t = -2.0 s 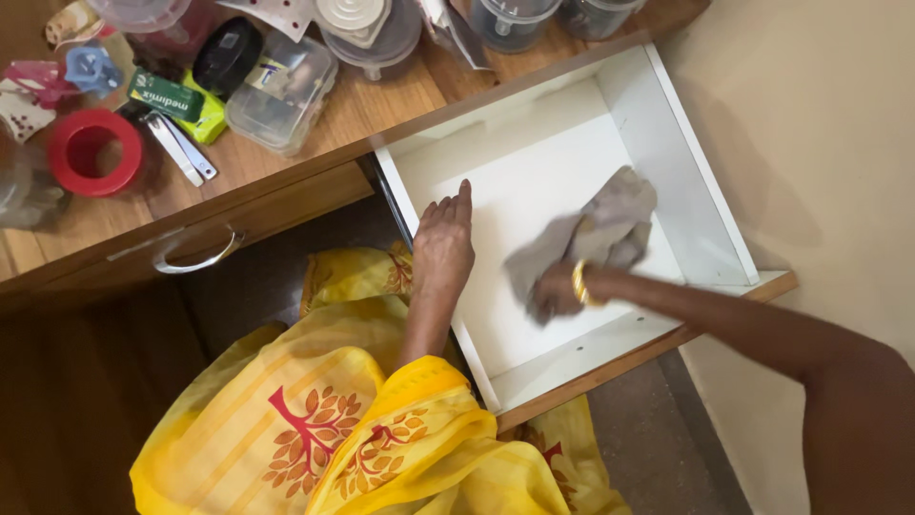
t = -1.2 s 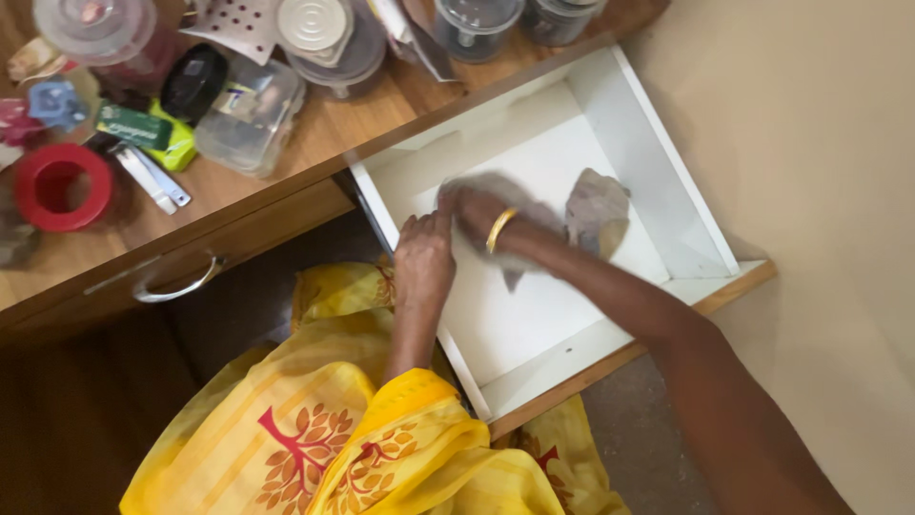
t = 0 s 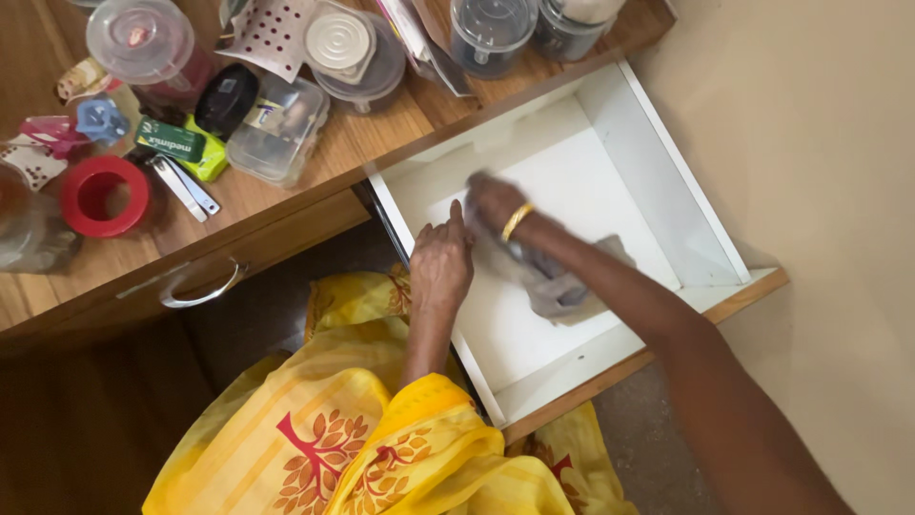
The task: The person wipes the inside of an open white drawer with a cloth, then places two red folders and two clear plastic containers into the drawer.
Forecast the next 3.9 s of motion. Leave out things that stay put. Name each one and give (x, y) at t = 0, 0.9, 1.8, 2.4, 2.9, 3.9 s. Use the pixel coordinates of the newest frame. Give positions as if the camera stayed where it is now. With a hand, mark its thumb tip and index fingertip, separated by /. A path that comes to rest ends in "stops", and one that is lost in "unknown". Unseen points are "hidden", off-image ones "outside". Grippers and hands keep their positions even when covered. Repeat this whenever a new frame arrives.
grey-beige cloth: (543, 269) (505, 234) (566, 269) (492, 271) (466, 225) outside
left hand: (471, 239)/(453, 203) (469, 244)/(449, 199) (462, 242)/(446, 206) (471, 252)/(459, 220) (476, 275)/(459, 239) outside
right hand: (479, 203)/(471, 198) (460, 183)/(453, 161) (635, 288)/(638, 282) (503, 314)/(488, 311) (483, 276)/(474, 242) outside

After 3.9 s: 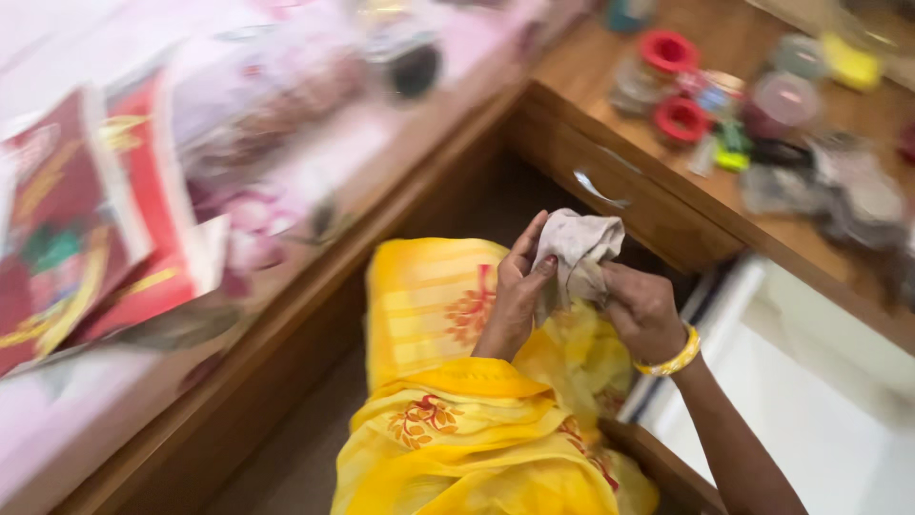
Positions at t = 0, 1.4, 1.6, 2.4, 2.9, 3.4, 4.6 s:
grey-beige cloth: (578, 255) outside outside outside outside outside hidden
narrow maroon printed folder: (60, 236) (60, 236) (60, 236) (101, 277) (308, 262) (317, 261) (447, 295)
left hand: (555, 256)/(547, 213) (13, 412)/outside (12, 414)/outside (168, 431)/(148, 373) (324, 292)/(316, 277) (346, 303)/(337, 288) (533, 324)/(528, 268)
right hand: (611, 296)/(592, 268) outside (13, 370)/outside (264, 315)/(212, 301) (478, 335)/(455, 308) (506, 223)/(489, 214) (558, 275)/(553, 272)

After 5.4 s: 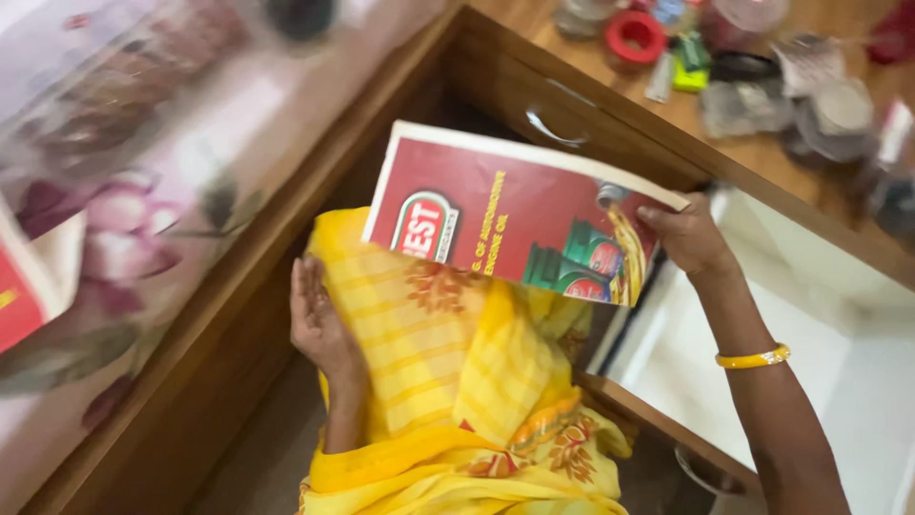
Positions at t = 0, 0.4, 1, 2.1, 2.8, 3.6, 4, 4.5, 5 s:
narrow maroon printed folder: (518, 217) (791, 247) (770, 345) (829, 319) (852, 364) outside stops
large red folder with oil bottles and cars: (21, 286) (21, 286) (21, 286) (21, 286) (21, 286) (21, 286) (21, 286) (21, 286) outside
left hand: (320, 288)/(295, 258) (623, 279)/(645, 256) (718, 312)/(766, 288) (713, 308)/(749, 279) (716, 307)/(750, 278) (714, 307)/(760, 278) (639, 239)/(659, 187) (70, 431)/outside outside
right hand: (643, 212)/(634, 199) (868, 346)/(868, 332) (852, 439)/(856, 449) (724, 307)/(756, 282) (830, 308)/(833, 316) (753, 312)/(774, 307) (648, 264)/(646, 242) (236, 312)/(183, 280) (153, 361)/(72, 329)

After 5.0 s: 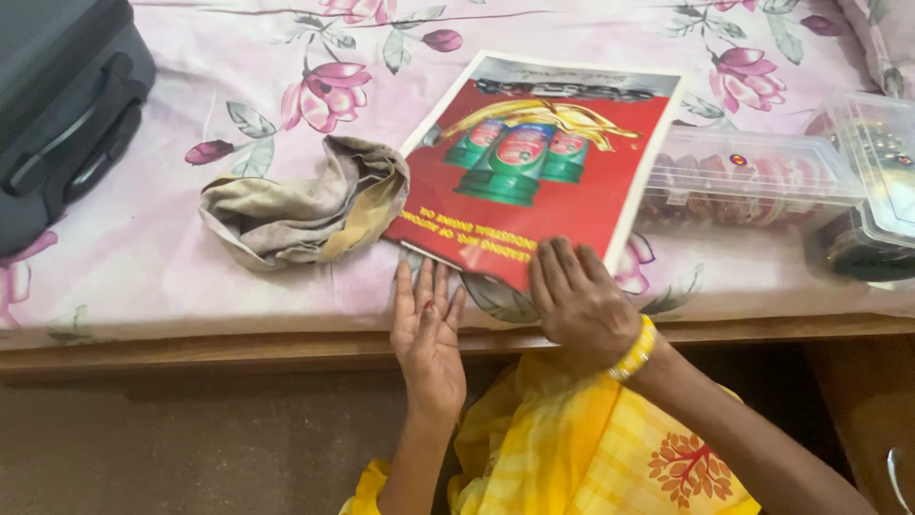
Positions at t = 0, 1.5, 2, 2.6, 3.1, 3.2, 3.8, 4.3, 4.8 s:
large red folder with oil bottles and cars: (529, 164) (684, 348) outside outside outside outside outside outside outside
left hand: (432, 303)/(405, 261) (573, 399)/(575, 388) outside outside outside outside outside outside outside
right hand: (547, 304)/(543, 255) (778, 411)/(775, 393) outside outside outside outside outside outside outside

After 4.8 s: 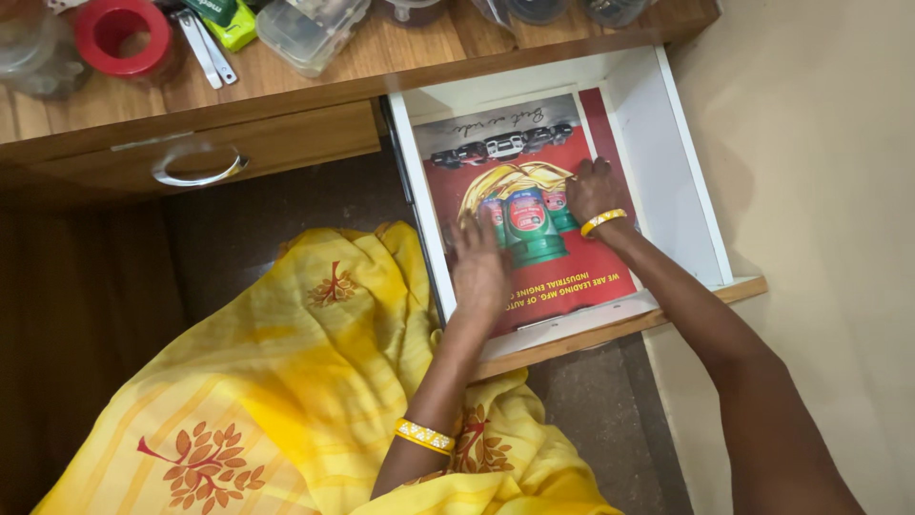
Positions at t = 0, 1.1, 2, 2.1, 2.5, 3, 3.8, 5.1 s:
large red folder with oil bottles and cars: (520, 209) (513, 207) (497, 239) stops
left hand: (502, 254)/(479, 208) (496, 271)/(489, 242) (491, 276)/(498, 222) (507, 258)/(507, 215) (310, 319)/(289, 284) outside outside outside
right hand: (571, 178)/(585, 170) (586, 170)/(588, 164) (475, 296)/(457, 256) (476, 295)/(460, 257) (438, 239)/(429, 227) (63, 446)/(15, 452) outside outside

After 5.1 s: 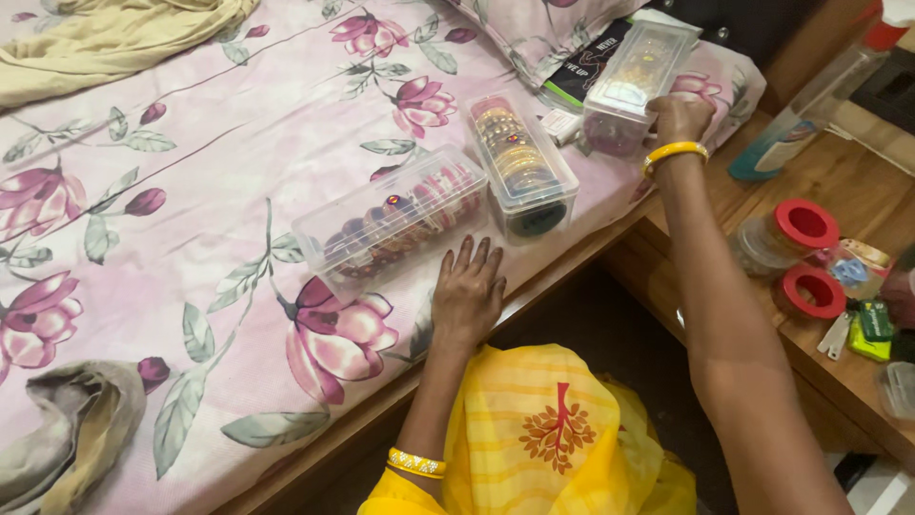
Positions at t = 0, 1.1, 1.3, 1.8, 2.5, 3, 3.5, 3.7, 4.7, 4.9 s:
grey-beige cloth: (71, 436) (71, 436) (71, 436) (71, 436) (71, 436) (23, 477) (131, 383) (274, 351) (534, 336) (536, 302)
clear plastic box of gold bangles: (638, 83) (634, 82) (639, 81) (637, 289) (374, 471) outside outside outside (524, 429) (527, 399)
left hand: (500, 282)/(497, 251) (630, 109)/(584, 92) (623, 126)/(588, 101) (613, 368)/(585, 300) outside/(350, 455) outside outside outside (525, 453)/(499, 377) (512, 413)/(492, 356)
right hand: (648, 99)/(665, 97) (656, 145)/(650, 146) (652, 142)/(639, 140) (668, 295)/(643, 284) (439, 407)/(415, 381) outside/(37, 410) (121, 384)/(130, 367) (259, 367)/(262, 338) (538, 359)/(550, 329) (535, 334)/(547, 306)

